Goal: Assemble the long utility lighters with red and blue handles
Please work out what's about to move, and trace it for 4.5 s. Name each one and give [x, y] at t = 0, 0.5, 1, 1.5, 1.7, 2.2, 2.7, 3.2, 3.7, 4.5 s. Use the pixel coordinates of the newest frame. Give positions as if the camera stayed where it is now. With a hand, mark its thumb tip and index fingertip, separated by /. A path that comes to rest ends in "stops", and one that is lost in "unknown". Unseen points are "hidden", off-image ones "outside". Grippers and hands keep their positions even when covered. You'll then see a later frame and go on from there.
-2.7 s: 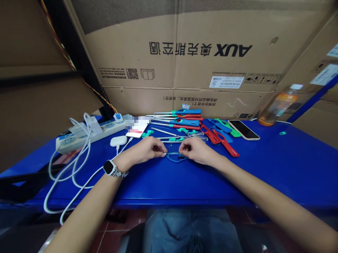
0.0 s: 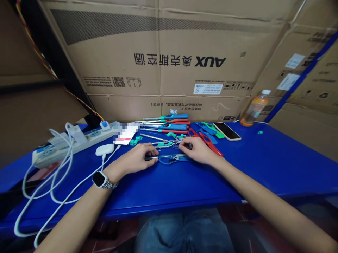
small green trigger piece: hidden hidden [168, 143] [169, 148] [167, 155] [167, 159] [169, 159] [170, 158] [173, 158] [174, 156]
left hand: [158, 159]/[159, 157] [162, 140]/[163, 142] [165, 142]/[168, 135] [165, 147]/[170, 148] [164, 153]/[167, 155] [161, 155]/[165, 158] [163, 156]/[166, 159] [165, 157]/[166, 158] [165, 162]/[165, 165] [167, 160]/[167, 163]
right hand: [181, 147]/[180, 151] [175, 136]/[176, 136] [171, 137]/[173, 140] [168, 147]/[170, 151] [175, 155]/[174, 158] [176, 159]/[175, 163] [176, 159]/[175, 164] [170, 160]/[170, 157] [172, 159]/[171, 159] [173, 156]/[173, 158]

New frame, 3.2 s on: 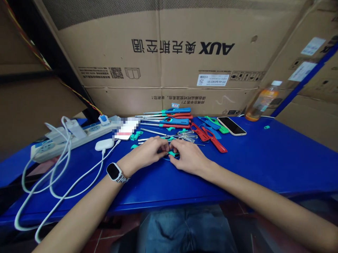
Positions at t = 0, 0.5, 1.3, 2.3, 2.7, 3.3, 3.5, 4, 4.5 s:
left hand: [166, 152]/[168, 154] [167, 158]/[167, 161] [169, 156]/[169, 159] [166, 155]/[164, 160] stops

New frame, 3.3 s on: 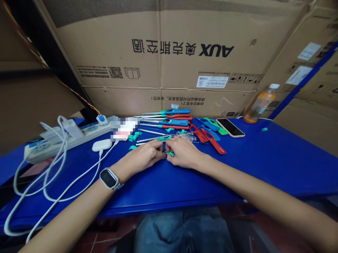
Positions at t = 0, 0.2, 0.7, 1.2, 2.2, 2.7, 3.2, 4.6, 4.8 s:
blue lighter body with metal tube: [167, 156] [168, 156] [168, 156] [168, 155] [169, 155] [168, 154] [169, 156] [176, 155] [177, 154]
left hand: [165, 155]/[165, 161] [165, 156]/[164, 161] [166, 156]/[165, 161] [166, 156]/[164, 161] [166, 156]/[164, 161] [167, 156]/[165, 161] [165, 155]/[164, 160] [166, 152]/[170, 152] [166, 152]/[170, 152]
right hand: [169, 154]/[168, 153] [170, 153]/[169, 153] [169, 154]/[167, 154] [170, 153]/[169, 152] [173, 151]/[171, 150] [172, 151]/[171, 150] [170, 154]/[172, 154] [181, 153]/[179, 155] [183, 152]/[180, 152]

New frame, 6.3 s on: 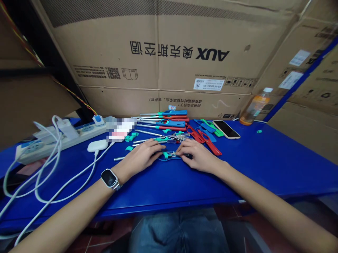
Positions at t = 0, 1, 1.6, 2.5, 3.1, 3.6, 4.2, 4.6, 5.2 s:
left hand: [163, 153]/[166, 151] [154, 156]/[160, 152] [153, 155]/[158, 156] [154, 155]/[155, 158] [154, 154]/[159, 155] [153, 154]/[157, 157] [158, 156]/[159, 154] [159, 154]/[159, 155] [169, 163]/[171, 150]
right hand: [181, 155]/[177, 158] [173, 152]/[171, 154] [173, 152]/[172, 154] [173, 152]/[171, 154] [173, 152]/[172, 154] [173, 152]/[172, 154] [173, 152]/[171, 154] [172, 151]/[170, 152] [198, 140]/[197, 142]

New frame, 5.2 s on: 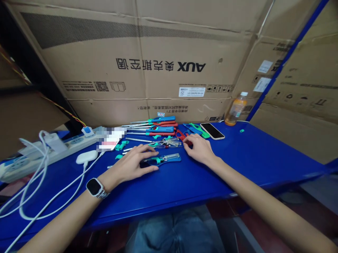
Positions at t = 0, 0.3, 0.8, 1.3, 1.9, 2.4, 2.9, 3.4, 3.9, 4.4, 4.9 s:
red handle shell: [197, 149] [196, 149] [196, 150] [195, 145] [176, 148] [194, 142] stops
blue handle cover shell: [194, 129] [194, 129] [194, 129] [194, 129] [194, 129] [194, 129] [193, 128] [190, 125] [168, 148] [163, 159] [161, 160]
left hand: [158, 168]/[160, 155] [172, 144]/[171, 145] [178, 140]/[182, 142] [185, 142]/[187, 141] [160, 147]/[162, 146] [176, 137]/[179, 135] [186, 134]/[186, 135] [182, 130]/[185, 126] [153, 151]/[157, 144] [148, 163]/[149, 158] [145, 163]/[147, 162]
right hand: [185, 143]/[184, 145] [184, 141]/[187, 139] [191, 140]/[189, 138] [195, 150]/[197, 141] [173, 153]/[174, 146] [191, 144]/[194, 141] [195, 131]/[197, 131] [194, 130]/[193, 132] [172, 150]/[169, 143] [169, 161]/[167, 155] [166, 163]/[164, 157]

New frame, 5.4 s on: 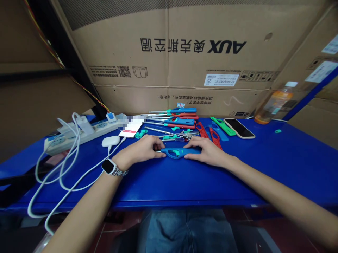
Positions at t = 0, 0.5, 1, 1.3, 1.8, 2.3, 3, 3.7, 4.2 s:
blue lighter body with metal tube: [179, 154] [180, 154] [180, 154] [180, 154] [180, 155] [181, 155] [180, 153] [183, 145] [179, 152]
small green trigger piece: [176, 153] [176, 153] [176, 153] [176, 152] [175, 153] [177, 154] [179, 154] [179, 143] hidden
blue handle cover shell: [180, 152] [181, 152] [181, 152] [181, 152] [181, 153] [182, 153] [183, 150] [185, 144] [182, 150]
left hand: [166, 155]/[164, 152] [165, 154]/[164, 153] [165, 154]/[164, 153] [166, 154]/[166, 152] [164, 154]/[165, 153] [166, 154]/[164, 152] [169, 148]/[165, 147] [174, 130]/[168, 141] [180, 155]/[181, 150]
right hand: [185, 157]/[183, 150] [185, 156]/[182, 149] [186, 156]/[181, 149] [187, 155]/[182, 148] [186, 157]/[182, 149] [186, 158]/[187, 152] [188, 157]/[192, 157] [189, 149]/[191, 155] [188, 155]/[186, 153]

